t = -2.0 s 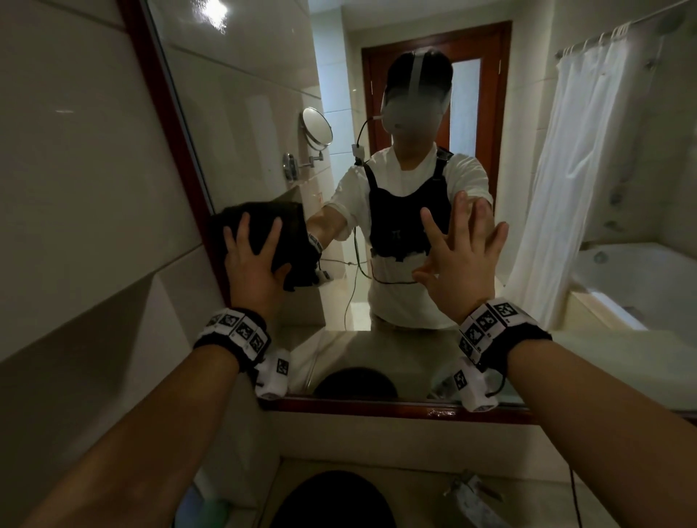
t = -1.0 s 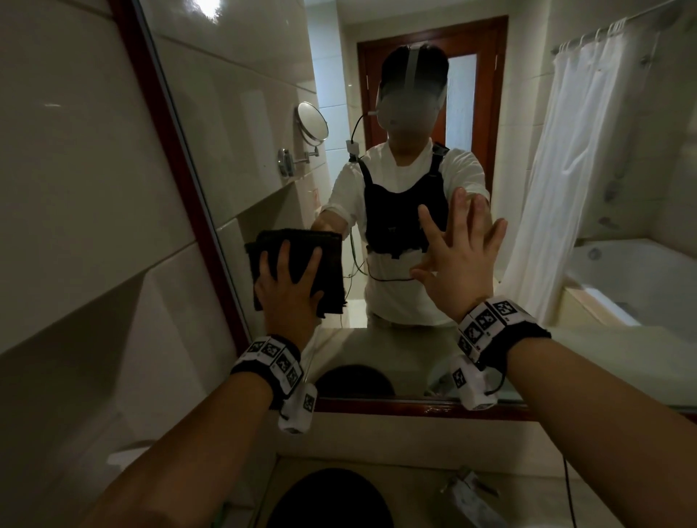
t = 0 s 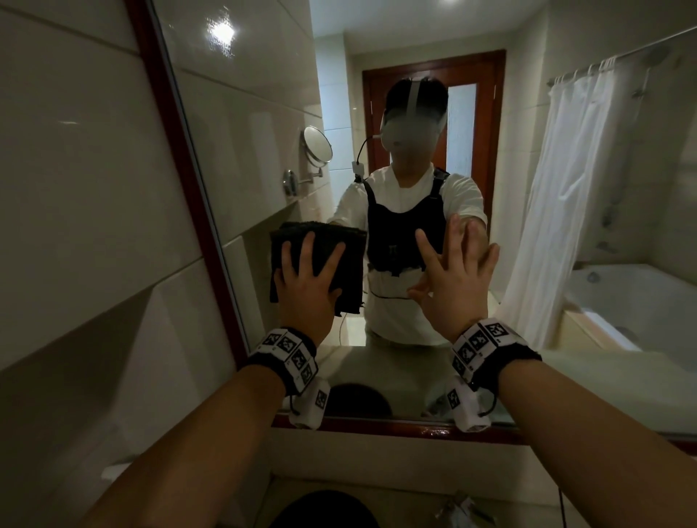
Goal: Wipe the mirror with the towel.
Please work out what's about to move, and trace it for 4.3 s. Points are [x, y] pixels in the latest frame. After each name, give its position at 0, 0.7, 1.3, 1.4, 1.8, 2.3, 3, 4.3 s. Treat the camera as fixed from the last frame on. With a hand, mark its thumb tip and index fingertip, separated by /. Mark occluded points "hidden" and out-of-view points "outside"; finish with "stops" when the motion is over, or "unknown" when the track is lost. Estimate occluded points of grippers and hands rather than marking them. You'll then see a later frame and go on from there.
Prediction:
black towel: [318, 267] [315, 248] [266, 245] [256, 243] [253, 226] [248, 194] [276, 184] [300, 214]
left hand: [337, 292]/[335, 245] [335, 272]/[336, 225] [285, 270]/[281, 223] [279, 267]/[272, 220] [278, 247]/[265, 199] [272, 217]/[259, 164] [301, 208]/[293, 150] [321, 235]/[318, 182]
right hand: [409, 292]/[425, 229] [415, 283]/[425, 232] [389, 250]/[392, 177] stops

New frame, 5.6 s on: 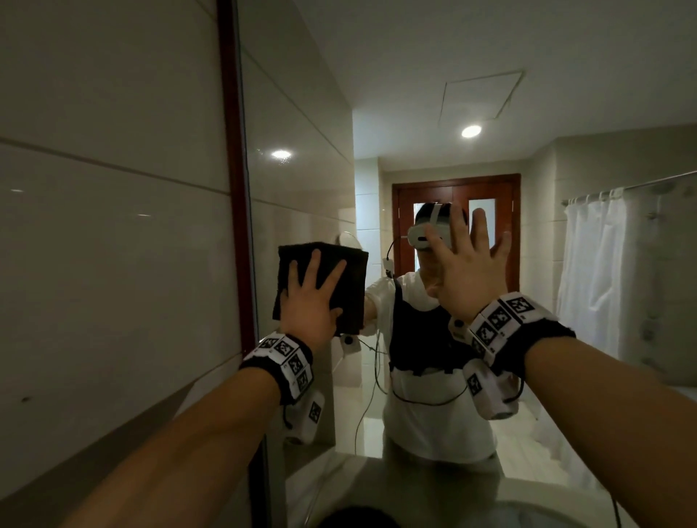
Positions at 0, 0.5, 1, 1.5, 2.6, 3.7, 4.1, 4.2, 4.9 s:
black towel: [321, 287] [293, 283] [287, 240] [287, 246] [321, 204] [285, 209] [282, 175] [282, 169] [351, 207]
left hand: [337, 308]/[339, 259] [308, 304]/[308, 255] [306, 259]/[299, 211] [307, 266]/[300, 218] [339, 226]/[343, 172] [302, 229]/[298, 178] [304, 197]/[295, 145] [304, 190]/[296, 139] [368, 231]/[377, 178]
right hand: [423, 286]/[430, 223] [398, 282]/[409, 217] [399, 283]/[410, 217] [399, 284]/[410, 219] [406, 228]/[420, 163] [394, 213]/[408, 150] stops

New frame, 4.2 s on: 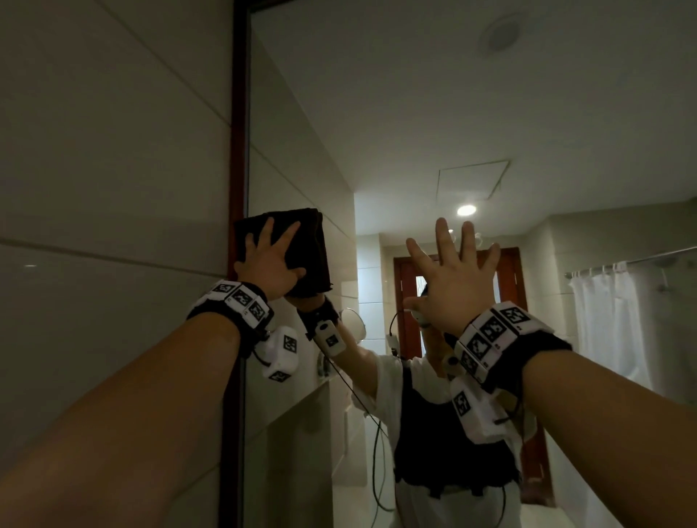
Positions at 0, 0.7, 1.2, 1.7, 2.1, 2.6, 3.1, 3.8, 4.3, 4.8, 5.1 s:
black towel: [282, 251] [352, 289] [341, 269] [301, 249] [258, 239] [240, 258] [240, 319] [240, 272] [237, 300] [239, 378] [240, 436]
left hand: [304, 272]/[297, 222] [371, 315]/[378, 260] [359, 294]/[361, 239] [314, 270]/[310, 221] [268, 265]/[265, 222] [252, 275]/[248, 248] [251, 338]/[248, 308] [252, 291]/[249, 259] [251, 314]/[248, 282] [252, 405]/[248, 365] [249, 474]/[246, 432]
right hand: [399, 295]/[411, 235] [399, 296]/[411, 234] [400, 296]/[411, 235] [399, 294]/[410, 235] [342, 307]/[340, 255] [340, 312]/[340, 260] [340, 365]/[331, 304] [337, 383]/[329, 326] [333, 385]/[331, 326] [348, 429]/[330, 377] [359, 497]/[332, 436]

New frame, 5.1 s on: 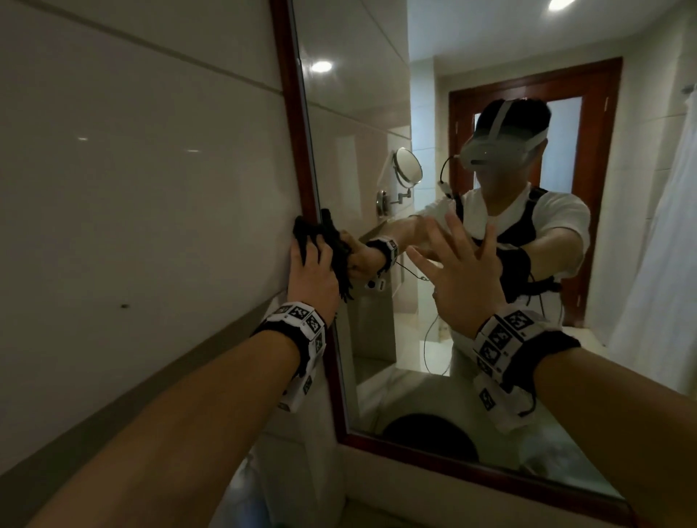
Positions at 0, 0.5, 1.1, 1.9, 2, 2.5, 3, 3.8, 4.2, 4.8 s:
black towel: [323, 251] [331, 330] [327, 300] [341, 382] [343, 399] [354, 438] [362, 443] [405, 460] [407, 471] [402, 456]
left hand: [337, 279]/[328, 249] [343, 363]/[339, 323] [343, 329]/[334, 295] [355, 418]/[346, 383] [357, 431]/[347, 396] [373, 473]/[355, 427] [373, 469]/[357, 434] [406, 486]/[400, 451] [393, 485]/[403, 451] [375, 465]/[396, 431]
right hand: [435, 294]/[410, 247] [450, 349]/[421, 306] [458, 380]/[439, 337] [450, 393]/[428, 350] [449, 392]/[428, 350] [449, 397]/[426, 354] [452, 400]/[426, 358] [439, 507]/[433, 467] [403, 477]/[418, 449] [403, 457]/[414, 456]

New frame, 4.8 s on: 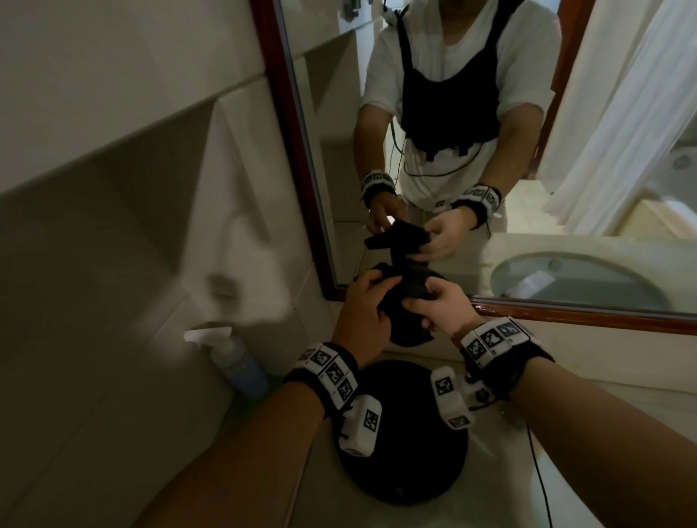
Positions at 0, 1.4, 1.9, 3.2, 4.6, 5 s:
black towel: [403, 300] [410, 297] [510, 309] [604, 315] [641, 319] outside
left hand: [376, 313]/[396, 279] [364, 300]/[371, 286] [370, 296]/[371, 293] [429, 311]/[430, 299] [511, 332]/[509, 304] [511, 324]/[500, 309]
right hand: [404, 301]/[415, 299] [398, 311]/[401, 305] [484, 312]/[498, 308] [567, 322]/[573, 317] [606, 326]/[604, 327] [688, 331]/[692, 335]

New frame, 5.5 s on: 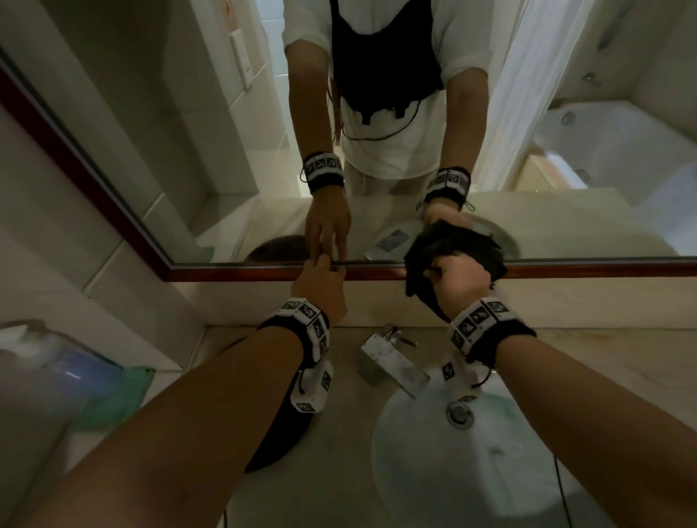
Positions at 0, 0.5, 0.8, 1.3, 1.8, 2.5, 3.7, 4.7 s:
black towel: [452, 268] [418, 267] [476, 266] [588, 260] [585, 262] [519, 260] outside [683, 259]
left hand: [337, 295]/[339, 266] [339, 304]/[338, 266] [363, 301]/[364, 267] [421, 294]/[424, 264] [417, 298]/[421, 265] [415, 299]/[422, 267] [582, 311]/[578, 269] [583, 290]/[581, 271]
right hand: [426, 270]/[429, 270] [395, 276]/[397, 274] [454, 268]/[453, 272] [570, 267]/[562, 264] [570, 271]/[565, 267] [505, 283]/[496, 268] outside [671, 282]/[660, 274]

